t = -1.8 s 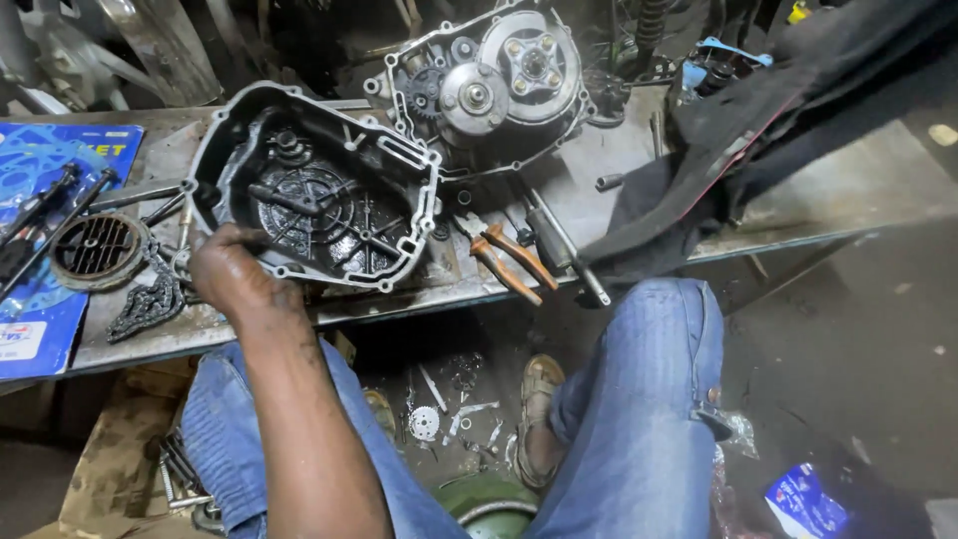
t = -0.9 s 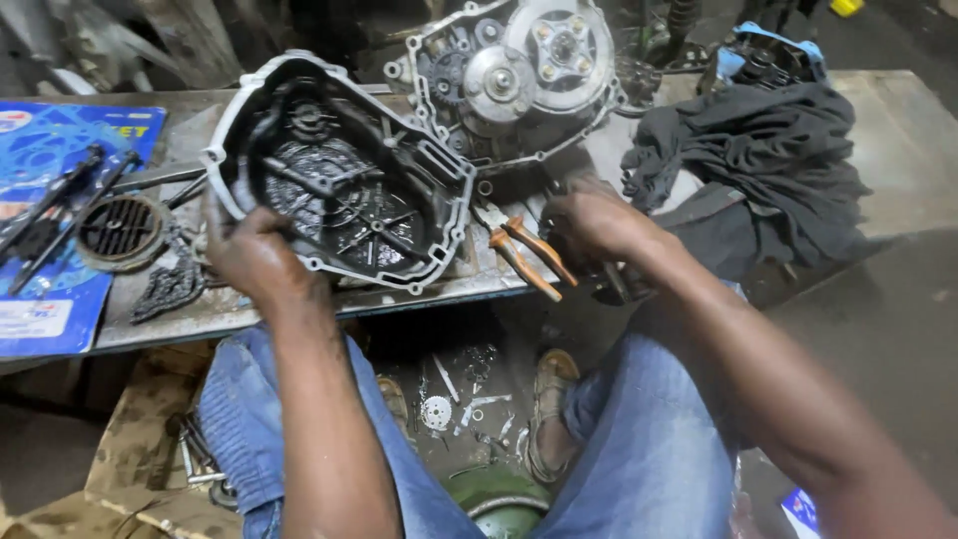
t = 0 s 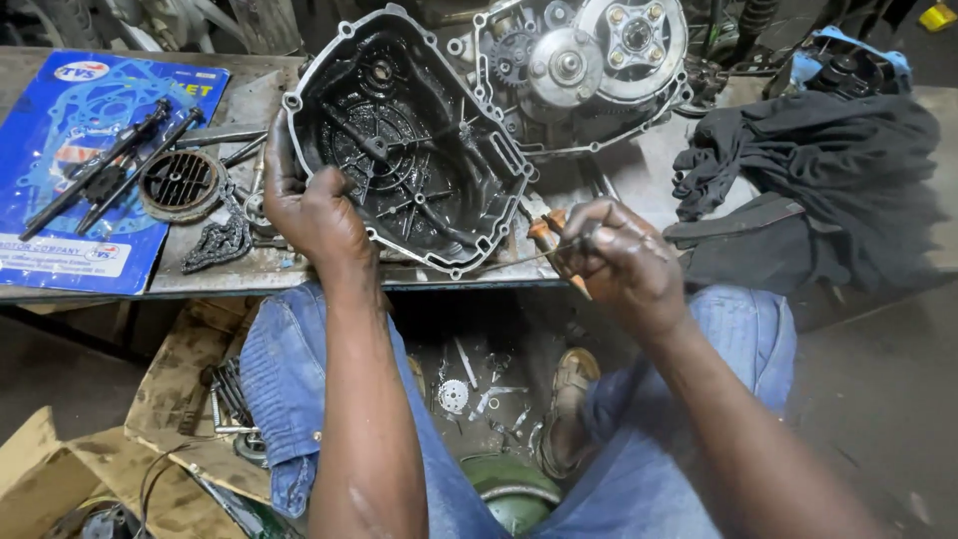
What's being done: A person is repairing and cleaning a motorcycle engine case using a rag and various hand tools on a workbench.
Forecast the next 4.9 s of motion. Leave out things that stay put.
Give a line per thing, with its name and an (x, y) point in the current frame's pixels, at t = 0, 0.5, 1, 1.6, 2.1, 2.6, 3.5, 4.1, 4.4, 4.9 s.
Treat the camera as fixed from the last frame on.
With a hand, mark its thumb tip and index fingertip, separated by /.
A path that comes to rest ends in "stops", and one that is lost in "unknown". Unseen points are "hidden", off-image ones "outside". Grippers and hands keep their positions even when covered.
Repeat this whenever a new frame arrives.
oily black engine cover: (404, 145) (404, 143) (403, 141) (414, 143) stops
thin metal scraper blade: (524, 260) (509, 261) (560, 294) (523, 250) (512, 250) (541, 251) (518, 244) (533, 266) (515, 267) (532, 266)
left hand: (347, 189)/(273, 115) (350, 185)/(275, 109) (349, 185)/(273, 110) (362, 181)/(292, 101) (362, 183)/(296, 100) (360, 173)/(298, 103) stops
right hand: (603, 237)/(573, 227) (546, 261)/(522, 248) (617, 227)/(595, 247) (585, 215)/(554, 227) (533, 234)/(516, 247) (590, 196)/(573, 223) (552, 206)/(537, 239) (581, 195)/(567, 235) (539, 252)/(532, 276) (580, 238)/(560, 254)

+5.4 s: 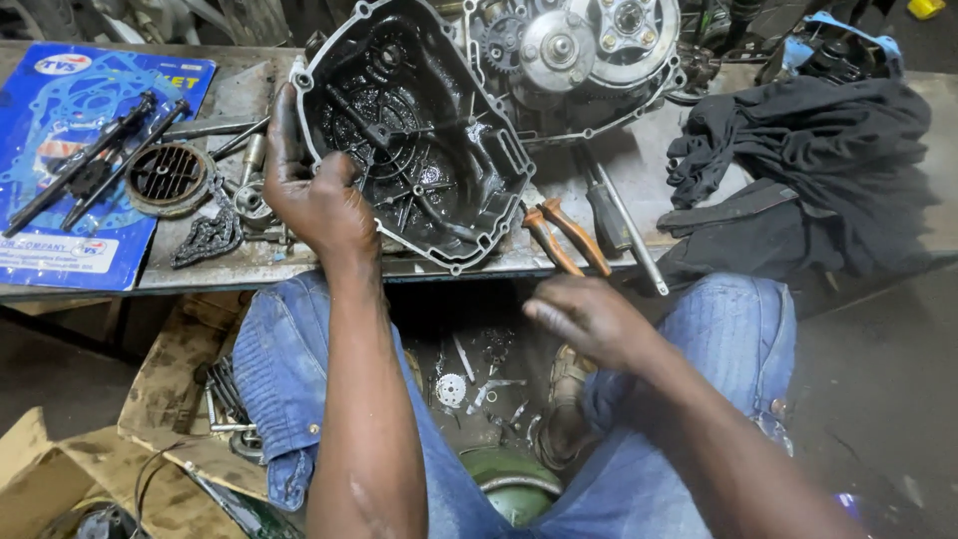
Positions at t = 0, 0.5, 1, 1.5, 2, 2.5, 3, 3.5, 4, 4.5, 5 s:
thin metal scraper blade: (534, 251) (543, 246) (548, 219) (529, 230) (538, 222) (511, 256) (473, 268) (487, 276) (556, 238) (718, 313) (792, 347)
right hand: (531, 311)/(546, 328) (591, 222)/(580, 236) (617, 199)/(589, 210) (556, 196)/(543, 211) (557, 190)/(560, 206) (514, 261)/(519, 253) (493, 262)/(489, 257) (491, 283)/(490, 275) (514, 293)/(515, 281) (934, 269)/(923, 269) (791, 376)/(790, 374)

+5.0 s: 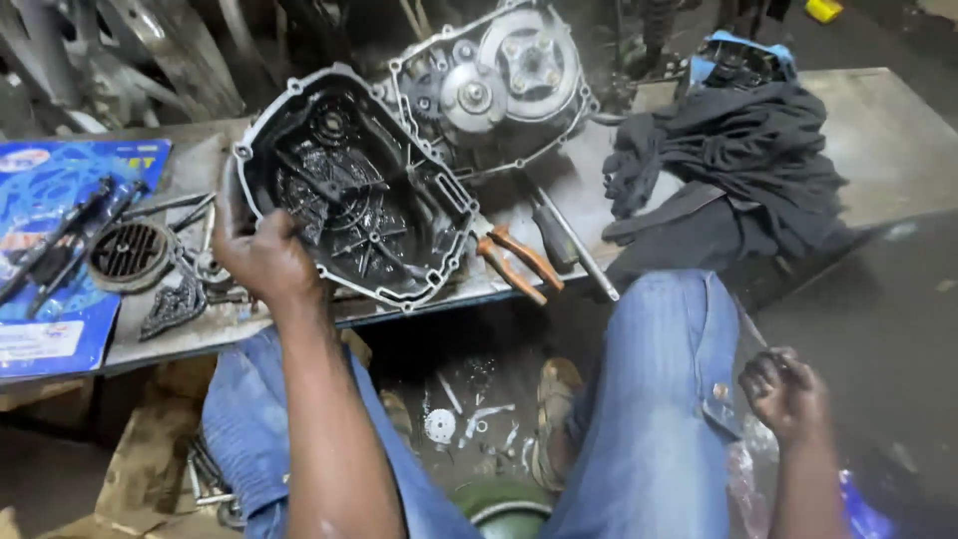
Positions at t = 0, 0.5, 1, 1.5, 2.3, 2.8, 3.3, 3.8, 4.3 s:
thin metal scraper blade: (753, 329) (671, 316) (498, 287) (467, 254) (464, 236) (482, 274) (496, 251) (509, 229) (522, 207)
right hand: (758, 358)/(757, 355) (680, 269)/(690, 244) (498, 305)/(489, 275) (484, 264)/(474, 251) (478, 234)/(477, 239) (480, 291)/(487, 273) (686, 237)/(684, 228) (789, 356)/(794, 376) (583, 196)/(566, 217)

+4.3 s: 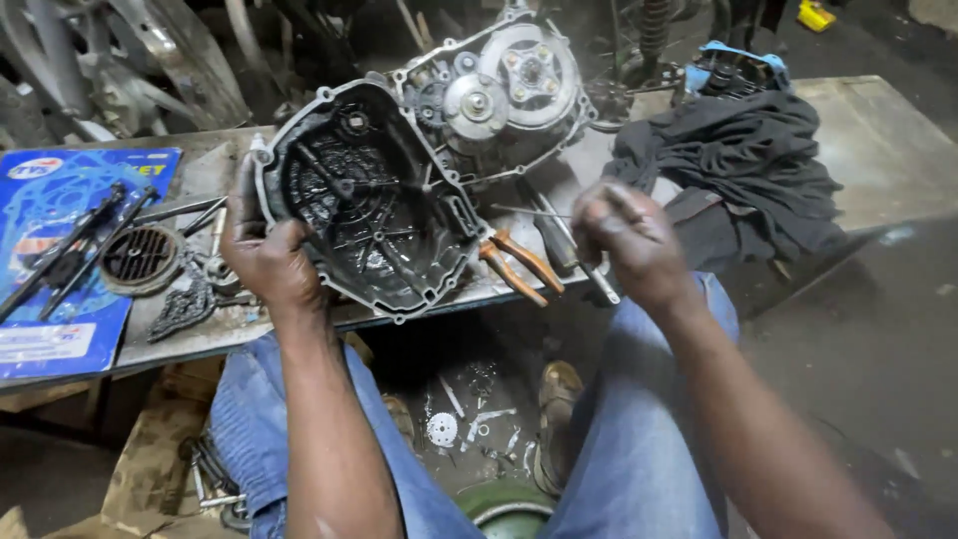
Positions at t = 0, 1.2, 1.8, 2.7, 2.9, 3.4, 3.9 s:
oily black engine cover: (370, 201) (374, 198) (382, 198) (375, 195) (380, 201) (383, 208) (403, 227)
thin metal scraper blade: (533, 213) (465, 179) (467, 175) hidden hidden (518, 348) (545, 360)
left hand: (310, 228)/(244, 154) (311, 235)/(251, 153) (316, 229)/(261, 148) (308, 212)/(259, 148) (312, 222)/(263, 155) (313, 218)/(274, 154) (315, 200)/(289, 189)
right hand: (592, 202)/(575, 222) (476, 170)/(492, 203) (468, 155)/(484, 200) (489, 393)/(484, 383) (473, 421)/(473, 417) (545, 363)/(537, 354) (579, 352)/(569, 355)

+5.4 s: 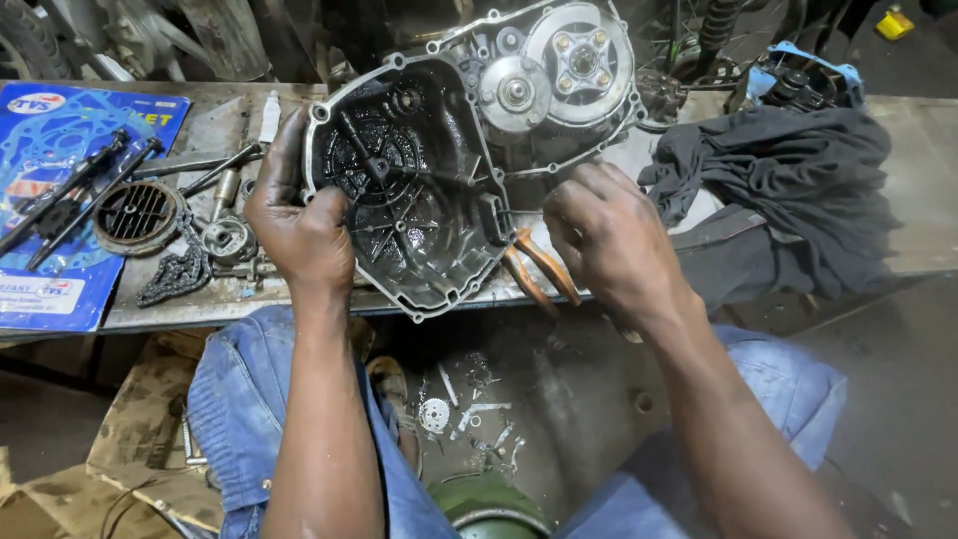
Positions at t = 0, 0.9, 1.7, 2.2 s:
oily black engine cover: (409, 184) (415, 183) (411, 186) (404, 208)
thin metal scraper blade: (527, 213) (521, 172) hidden hidden
left hand: (335, 206)/(299, 113) (346, 200)/(309, 119) (343, 197)/(311, 116) (325, 210)/(287, 130)
right hand: (554, 214)/(558, 219) (584, 211)/(531, 205) (581, 263)/(582, 262) (526, 389)/(527, 395)

